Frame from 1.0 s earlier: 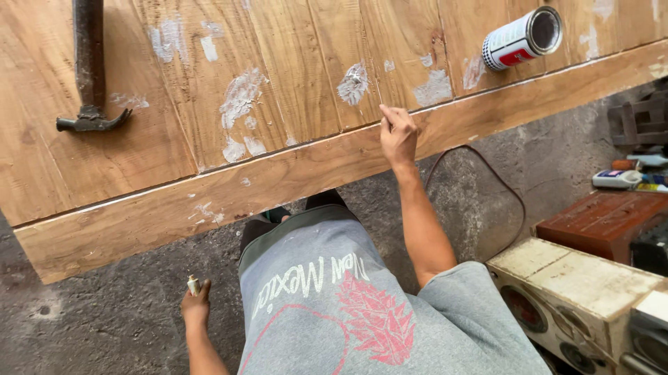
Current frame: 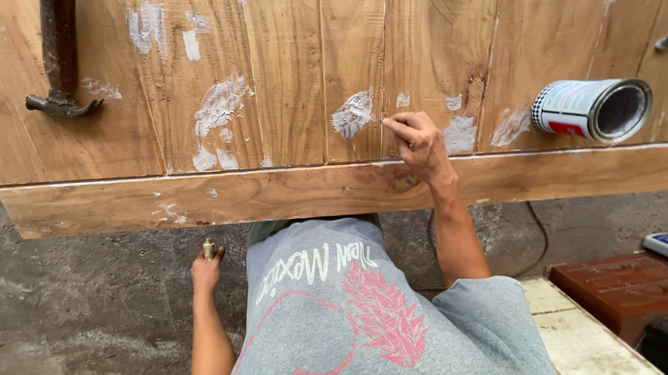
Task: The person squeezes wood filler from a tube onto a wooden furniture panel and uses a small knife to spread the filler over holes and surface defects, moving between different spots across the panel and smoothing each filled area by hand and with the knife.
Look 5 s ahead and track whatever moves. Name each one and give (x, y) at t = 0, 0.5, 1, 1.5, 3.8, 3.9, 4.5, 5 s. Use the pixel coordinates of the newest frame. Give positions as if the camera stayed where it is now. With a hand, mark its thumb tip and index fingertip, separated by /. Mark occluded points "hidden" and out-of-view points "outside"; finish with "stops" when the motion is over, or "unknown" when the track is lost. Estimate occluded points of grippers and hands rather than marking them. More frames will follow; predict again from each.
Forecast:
small putty knife: (382, 117) (339, 53) outside outside hidden hidden outside (406, 43)
small white filler tube: (209, 250) (222, 249) (222, 256) hidden hidden hidden (218, 259) (161, 293)
left hand: (224, 244)/(216, 251) (234, 241)/(229, 247) (235, 242)/(232, 253) (232, 238)/(227, 242) (229, 250)/(232, 248) (229, 249)/(231, 249) (231, 242)/(229, 249) (171, 276)/(164, 283)
right hand: (397, 134)/(385, 123) (360, 64)/(350, 48) outside outside unknown

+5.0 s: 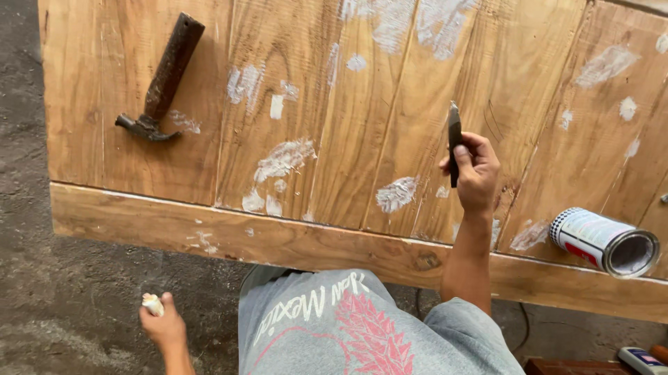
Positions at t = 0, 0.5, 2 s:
small putty knife: (454, 141) (495, 206) (356, 120)
small white filler tube: (153, 304) (273, 221) (320, 119)
left hand: (169, 289)/(159, 295) (286, 214)/(284, 207) (322, 120)/(314, 116)
right hand: (459, 144)/(458, 135) (494, 207)/(497, 196) (358, 148)/(360, 127)

